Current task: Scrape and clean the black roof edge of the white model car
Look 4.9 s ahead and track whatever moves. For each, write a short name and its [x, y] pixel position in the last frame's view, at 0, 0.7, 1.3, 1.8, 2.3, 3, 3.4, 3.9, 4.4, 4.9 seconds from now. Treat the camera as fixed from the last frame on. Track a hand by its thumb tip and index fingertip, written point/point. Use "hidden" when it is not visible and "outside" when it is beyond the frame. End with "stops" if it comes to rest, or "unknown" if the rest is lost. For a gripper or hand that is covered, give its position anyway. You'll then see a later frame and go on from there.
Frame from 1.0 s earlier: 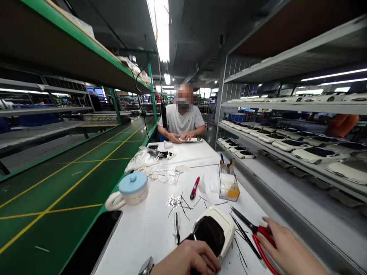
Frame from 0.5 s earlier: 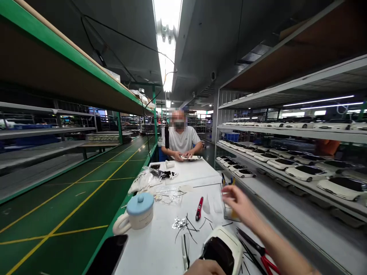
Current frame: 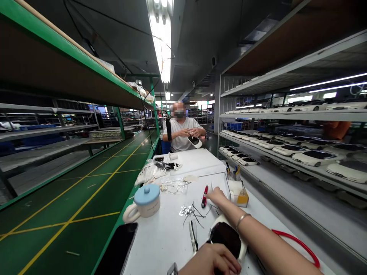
small white glue bottle: [212, 194] [287, 221] [258, 250] [257, 251] [257, 255] [259, 258] [260, 258] [304, 244] [217, 195] [213, 193]
left hand: outside [225, 234]/[236, 246] [225, 233]/[237, 245] [226, 235]/[238, 246] [227, 235]/[238, 247] [226, 233]/[239, 247] [227, 235]/[238, 247] [226, 234]/[238, 252] [234, 250]/outside [241, 260]/outside
right hand: [207, 191]/[210, 190] [290, 216]/[285, 219] [249, 243]/[255, 254] [248, 243]/[255, 255] [248, 246]/[255, 258] [250, 248]/[257, 260] [251, 247]/[256, 259] [307, 235]/[306, 244] [213, 186]/[216, 190] [229, 196]/[231, 196]

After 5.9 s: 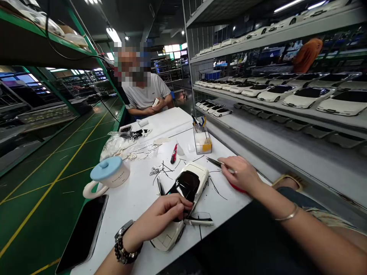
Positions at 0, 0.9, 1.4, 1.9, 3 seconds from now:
metal tweezers: [224, 166] [219, 197] [220, 199] [220, 206] [219, 207]
left hand: [186, 202]/[193, 209] [186, 205]/[183, 218] [187, 204]/[184, 216] [198, 223]/[190, 210] [201, 222]/[191, 209]
right hand: [225, 166]/[218, 163] [209, 193]/[216, 197] [209, 195]/[217, 199] [207, 201]/[216, 207] [206, 202]/[213, 209]

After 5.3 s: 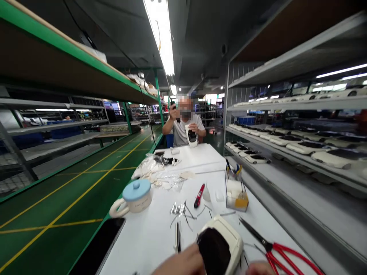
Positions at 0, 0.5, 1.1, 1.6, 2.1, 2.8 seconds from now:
metal tweezers: hidden outside [297, 225] [258, 183] outside outside
thin black stick: hidden hidden hidden [252, 193] outside outside

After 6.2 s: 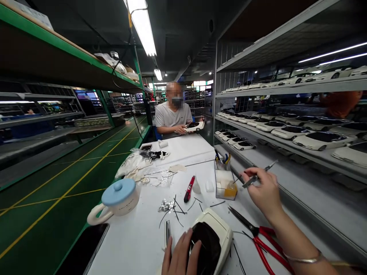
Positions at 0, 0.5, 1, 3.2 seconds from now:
white model car with black roof: hidden [199, 260] [198, 261] [200, 246]
metal tweezers: [260, 174] [223, 236] [234, 257] outside
right hand: [243, 174]/[244, 172] [212, 238]/[205, 218] [223, 273]/[218, 235] outside

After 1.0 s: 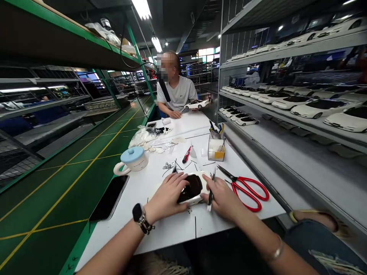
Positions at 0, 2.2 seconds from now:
metal tweezers: [212, 189] [225, 215]
left hand: [187, 203]/[190, 186] [176, 198]/[171, 181]
right hand: [203, 196]/[202, 178] [213, 215]/[217, 201]

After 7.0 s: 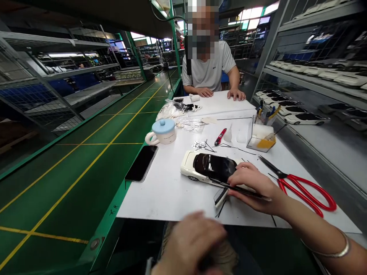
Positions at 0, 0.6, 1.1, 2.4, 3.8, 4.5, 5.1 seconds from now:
metal tweezers: [244, 191] [232, 179] [223, 161] [236, 168] [208, 138] stops
right hand: [231, 192]/[230, 190] [225, 182]/[228, 181] [214, 169]/[223, 166] [232, 165]/[240, 165] [199, 143]/[205, 142] stops

